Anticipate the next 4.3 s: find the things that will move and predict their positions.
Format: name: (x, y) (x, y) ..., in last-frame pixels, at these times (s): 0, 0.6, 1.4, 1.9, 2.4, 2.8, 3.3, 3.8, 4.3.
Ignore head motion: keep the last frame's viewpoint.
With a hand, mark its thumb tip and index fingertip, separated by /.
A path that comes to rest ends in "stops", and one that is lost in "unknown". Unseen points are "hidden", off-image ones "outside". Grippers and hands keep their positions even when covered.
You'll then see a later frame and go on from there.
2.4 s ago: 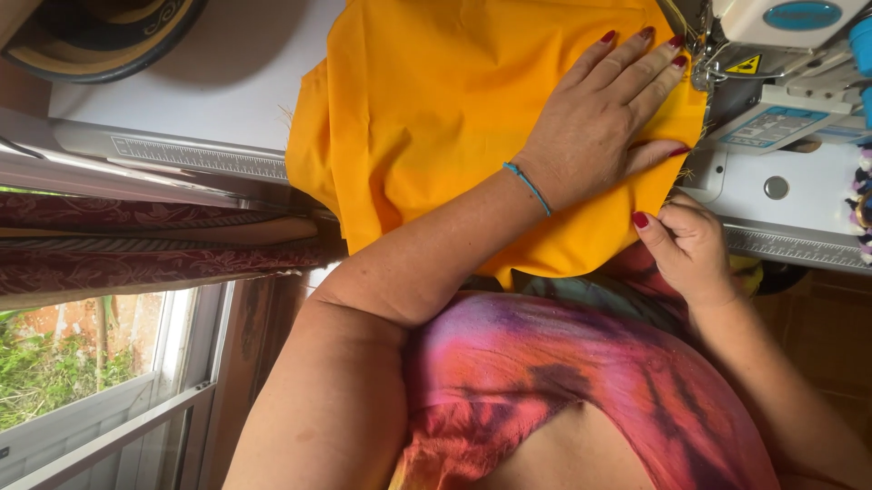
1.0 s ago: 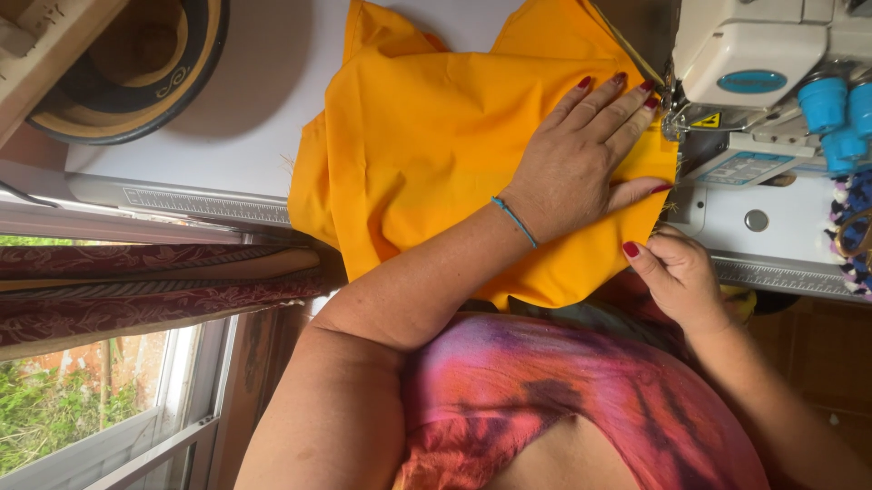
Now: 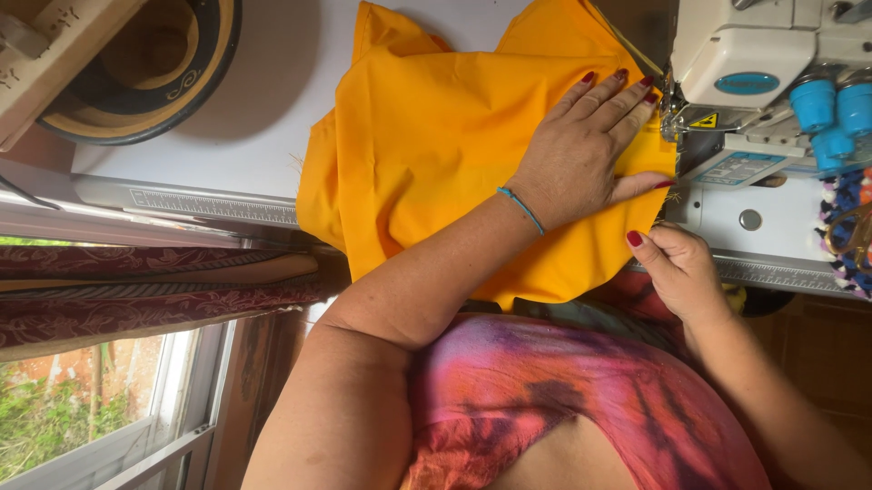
yellow-orange fabric garment: (474, 150) (452, 162) (461, 157) (462, 161) (453, 160) (450, 159) (455, 160) (462, 156) (467, 157)
left hand: (669, 183)/(655, 98) (663, 176)/(644, 94) (668, 177)/(640, 89) (668, 172)/(645, 85) (657, 175)/(640, 89) (620, 131)/(649, 80) (616, 107)/(629, 88) (631, 157)/(649, 99) (660, 176)/(651, 103)
right hand: (633, 238)/(655, 266) outside (644, 71)/(660, 55) (672, 154)/(660, 141) (654, 131)/(639, 116) (659, 138)/(645, 124) (653, 143)/(641, 136) (669, 194)/(664, 187) (678, 176)/(682, 177)

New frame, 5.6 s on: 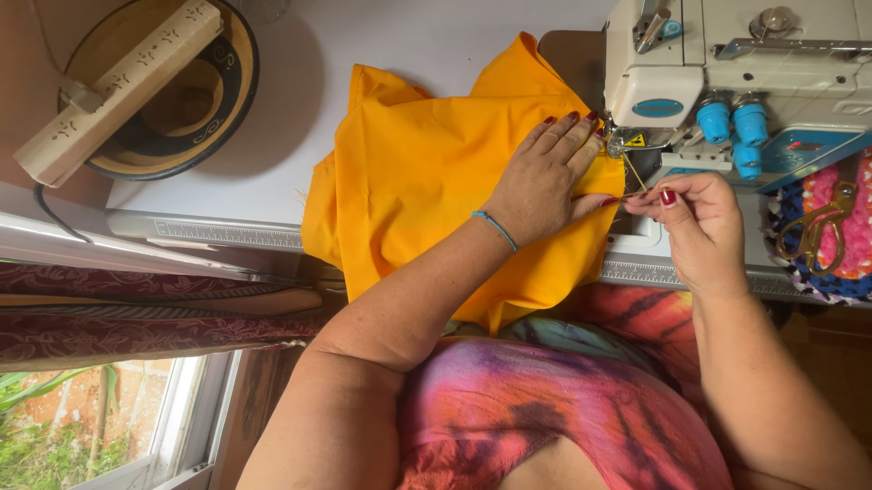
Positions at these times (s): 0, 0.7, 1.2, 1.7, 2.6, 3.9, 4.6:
left hand: (613, 200)/(601, 134) (609, 202)/(599, 132) (614, 237)/(610, 175) (606, 237)/(610, 175) (604, 202)/(612, 178) (601, 188)/(610, 176) (598, 193)/(608, 182)
right hand: (663, 195)/(669, 190) (659, 198)/(657, 195) (654, 207)/(653, 202) (651, 209)/(655, 205) (646, 208)/(650, 205) (650, 199)/(658, 200) (652, 201)/(661, 202)

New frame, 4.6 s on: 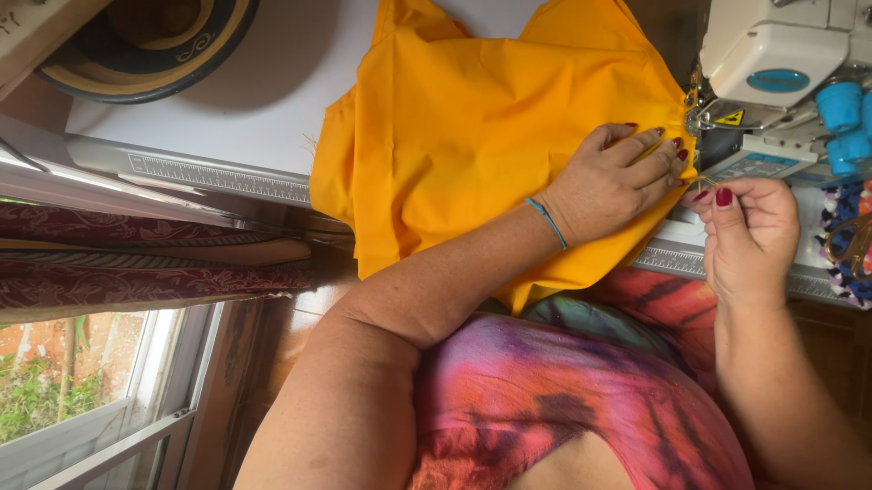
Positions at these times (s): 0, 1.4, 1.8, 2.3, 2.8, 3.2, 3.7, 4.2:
yellow-orange fabric garment: (493, 143) (495, 147) (505, 149) (519, 152) (533, 161) (538, 163) (560, 167) (554, 171)
left hand: (667, 176)/(682, 164) (679, 198)/(689, 156) (680, 198)/(693, 155) (693, 198)/(707, 153) (690, 197)/(710, 150) (675, 192)/(706, 153) (677, 246)/(709, 217) (673, 204)/(707, 163)
right hand: (720, 190)/(728, 192) (714, 192)/(719, 192) (687, 214)/(686, 195) (640, 231)/(648, 223) (621, 245)/(621, 262) (615, 266)/(617, 282) (618, 260)/(610, 286) (618, 278)/(626, 308)

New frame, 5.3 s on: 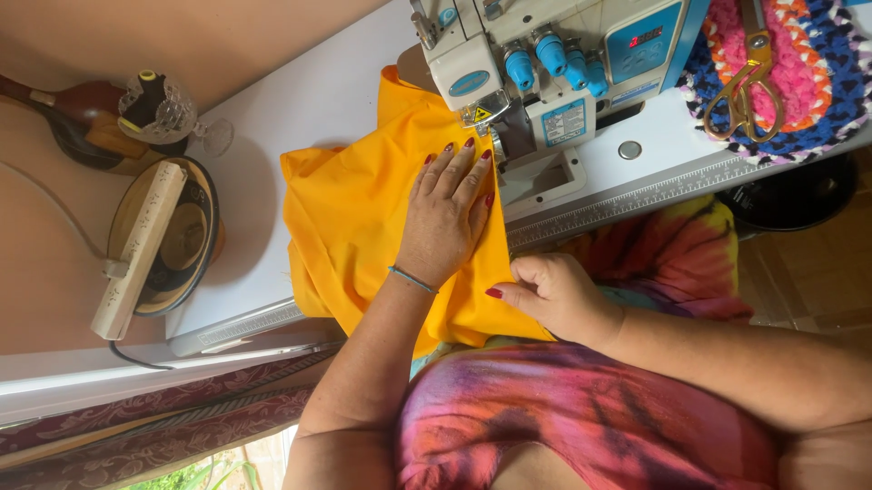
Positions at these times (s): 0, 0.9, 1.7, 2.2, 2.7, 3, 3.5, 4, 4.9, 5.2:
yellow-orange fabric garment: (395, 223) (396, 225) (390, 220) (392, 212) (393, 204) (393, 197) (391, 187) (389, 176) (385, 167) (379, 178)
left hand: (488, 194)/(491, 152) (474, 178)/(462, 140) (468, 162)/(458, 125) (461, 149)/(456, 110) (458, 136)/(461, 94) (457, 126)/(461, 86) (456, 107)/(454, 69) (450, 87)/(448, 48) (437, 63)/(433, 22) (443, 103)/(445, 74)
right hand: (499, 285)/(529, 297) (532, 279)/(553, 282) (513, 280)/(531, 279) (519, 274)/(534, 273) (521, 265)/(522, 257) (524, 256)/(521, 247) (522, 244)/(520, 234) (517, 224)/(515, 217) (506, 199)/(500, 187) (510, 195)/(504, 180)

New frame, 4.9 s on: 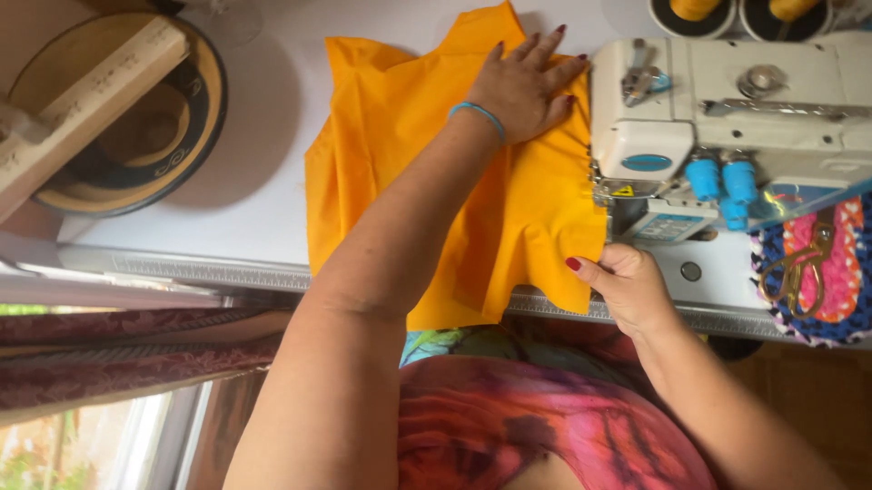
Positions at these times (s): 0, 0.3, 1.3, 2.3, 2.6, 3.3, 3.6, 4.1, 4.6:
yellow-orange fabric garment: (456, 171) (440, 177) (437, 187) (440, 188) (439, 188) (436, 192) (431, 194) (437, 197) (428, 197)
left hand: (571, 100)/(583, 55) (565, 146)/(578, 118) (563, 184)/(555, 128) (565, 183)/(553, 126) (565, 185)/(554, 126) (565, 189)/(570, 151) (545, 311)/(580, 269) (569, 289)/(581, 264) (536, 300)/(552, 283)
right hand: (572, 266)/(567, 250) (578, 265)/(573, 245) (591, 277)/(585, 251) (596, 277)/(590, 251) (594, 278)/(589, 253) (586, 299)/(579, 275) (584, 299)/(575, 292) (592, 292)/(583, 293) (643, 234)/(628, 199)

